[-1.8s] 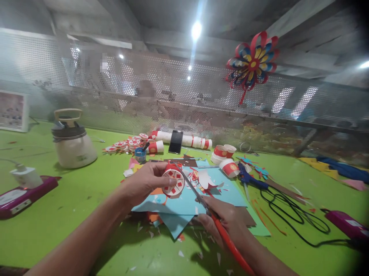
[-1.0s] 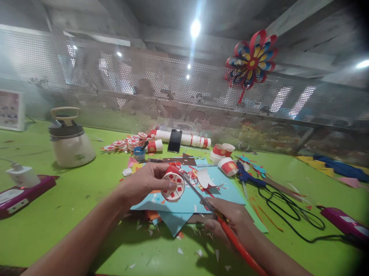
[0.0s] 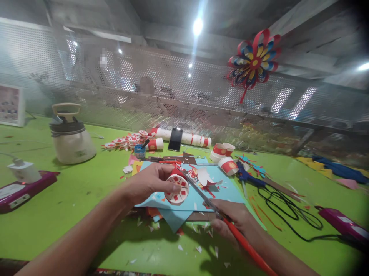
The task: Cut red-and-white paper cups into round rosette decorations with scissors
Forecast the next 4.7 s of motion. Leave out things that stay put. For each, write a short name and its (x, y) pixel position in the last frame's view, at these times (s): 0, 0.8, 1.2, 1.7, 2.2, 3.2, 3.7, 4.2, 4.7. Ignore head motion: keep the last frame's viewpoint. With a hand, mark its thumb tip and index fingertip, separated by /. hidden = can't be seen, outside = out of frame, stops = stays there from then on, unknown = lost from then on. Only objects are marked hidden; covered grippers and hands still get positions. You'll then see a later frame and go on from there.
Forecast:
large scissors with red and yellow handles: (223, 215) (234, 225) (245, 235) (261, 248) (270, 255) (278, 266) (280, 267) (249, 210) (211, 193)
round patterned paper rosette: (176, 189) (179, 197) (182, 205) (187, 213) (188, 220) (188, 238) (189, 238) (188, 217) (186, 208)
left hand: (184, 192)/(184, 187) (185, 203)/(187, 199) (189, 212)/(192, 198) (197, 223)/(202, 201) (197, 231)/(205, 208) (200, 258)/(211, 220) (203, 262)/(209, 223) (200, 228)/(207, 187) (194, 216)/(203, 188)
right hand: (210, 222)/(201, 210) (220, 234)/(213, 220) (229, 245)/(221, 223) (245, 260)/(226, 237) (253, 271)/(231, 243) outside/(242, 242) outside/(248, 246) (237, 215)/(229, 206) (192, 200)/(193, 187)

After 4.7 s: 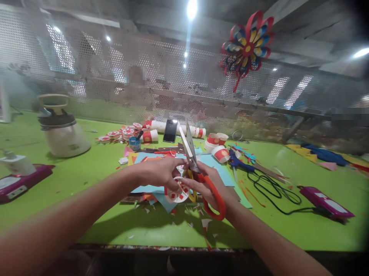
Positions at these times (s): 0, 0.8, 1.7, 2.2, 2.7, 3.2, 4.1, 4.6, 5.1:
large scissors with red and yellow handles: (199, 175) (208, 167) (200, 174) (198, 179) (199, 181) (200, 182) (205, 186) (212, 193) (220, 198)
round patterned paper rosette: (177, 189) (184, 171) (170, 159) (168, 161) (169, 161) (168, 161) (167, 164) (169, 169) (172, 177)
left hand: (184, 195)/(194, 172) (186, 170)/(182, 169) (174, 156)/(170, 154) (170, 157)/(166, 153) (171, 157)/(168, 154) (172, 156)/(167, 154) (170, 161)/(168, 157) (173, 165)/(172, 163) (176, 175)/(175, 171)
right hand: (182, 181)/(184, 171) (190, 167)/(196, 160) (192, 174)/(190, 174) (195, 185)/(185, 180) (190, 187)/(184, 181) (191, 187)/(185, 185) (193, 192)/(190, 188) (199, 202)/(195, 193) (209, 210)/(205, 202)

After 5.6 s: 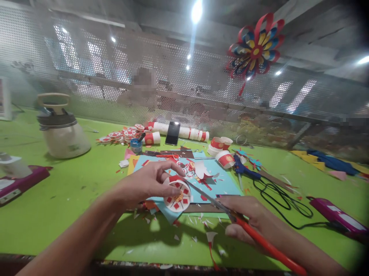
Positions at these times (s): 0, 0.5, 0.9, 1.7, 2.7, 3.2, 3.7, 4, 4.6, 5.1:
large scissors with red and yellow handles: (235, 218) (246, 233) (248, 234) (246, 234) (245, 235) (247, 235) (255, 238) (263, 239) (266, 238) (241, 214)
round patterned paper rosette: (177, 195) (179, 204) (179, 207) (179, 208) (182, 200) (181, 211) (183, 213) (184, 216) (186, 216) (180, 202)
left hand: (182, 193)/(183, 179) (185, 203)/(189, 184) (185, 210)/(194, 187) (186, 210)/(197, 183) (189, 200)/(195, 177) (189, 211)/(199, 188) (193, 214)/(201, 189) (191, 218)/(201, 195) (192, 218)/(203, 199) (185, 203)/(197, 184)
right hand: (223, 234)/(211, 215) (229, 245)/(220, 221) (232, 248)/(220, 219) (232, 249)/(214, 215) (242, 246)/(221, 242) (234, 257)/(216, 217) (241, 258)/(227, 219) (249, 256)/(233, 221) (249, 239)/(235, 225) unknown

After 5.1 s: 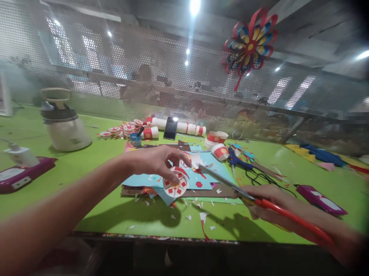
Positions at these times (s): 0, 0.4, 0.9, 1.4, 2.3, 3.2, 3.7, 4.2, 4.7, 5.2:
large scissors with red and yellow handles: (227, 191) (210, 175) (205, 171) (207, 168) (202, 167) (209, 162) (211, 162) (212, 164) (230, 154) (236, 151)
round patterned paper rosette: (175, 183) (183, 179) (183, 169) (185, 166) (181, 165) (192, 163) (196, 169) (197, 168) (214, 150) (222, 145)
red-and-white paper cup cutout: hidden hidden hidden (182, 155) (176, 155) (174, 164) (173, 166) (175, 168) (177, 165) (232, 262)
left hand: (179, 183)/(191, 169) (187, 182)/(197, 166) (188, 170)/(192, 154) (187, 162)/(186, 161) (176, 162)/(179, 159) (171, 164)/(175, 157) (164, 154)/(172, 158) (173, 163)/(175, 161) (176, 167)/(178, 161) (233, 254)/(246, 252)

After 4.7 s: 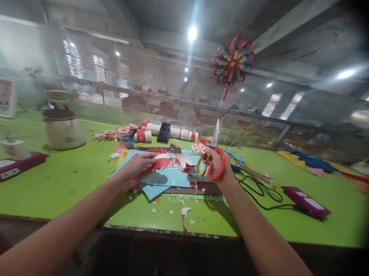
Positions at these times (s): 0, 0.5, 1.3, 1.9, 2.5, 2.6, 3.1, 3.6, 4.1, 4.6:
large scissors with red and yellow handles: (213, 152) (221, 150) (210, 153) (209, 149) (217, 148) (217, 149) (203, 154) (184, 152) (198, 149) (191, 156)
round patterned paper rosette: (198, 148) (210, 145) (199, 150) (194, 146) (201, 143) (202, 144) (186, 151) (165, 152) (98, 156) (96, 160)
red-and-white paper cup cutout: (162, 161) (203, 248) (204, 196) (187, 181) (187, 186) (203, 205) hidden hidden hidden hidden
left hand: (161, 163)/(163, 157) (205, 240)/(219, 240) (202, 196)/(208, 188) (185, 179)/(189, 173) (187, 186)/(192, 182) (198, 203)/(208, 197) (185, 181)/(188, 187) (174, 167)/(182, 150) (105, 164)/(111, 155) (104, 158)/(109, 152)
right hand: (204, 146)/(205, 146) (214, 141)/(213, 140) (203, 146)/(202, 144) (199, 149)/(200, 144) (207, 146)/(209, 144) (208, 146)/(209, 144) (195, 153)/(196, 150) (176, 152)/(177, 153) (188, 150)/(193, 145) (188, 157)/(189, 153)

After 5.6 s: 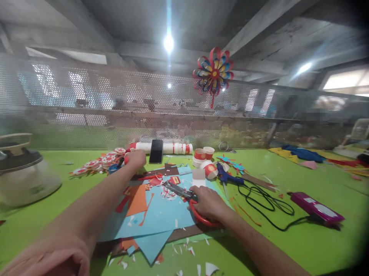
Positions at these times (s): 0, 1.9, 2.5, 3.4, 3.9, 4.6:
large scissors with red and yellow handles: (192, 199) (196, 209) (196, 209) (195, 199) (196, 189) (194, 194)
red-and-white paper cup: hidden (189, 177) (174, 187) (139, 175) (153, 187) (167, 196)
right hand: (191, 205)/(191, 194) (200, 173)/(198, 166) (190, 180)/(186, 180) (198, 206)/(191, 196) (188, 193)/(185, 182) (179, 195)/(183, 187)

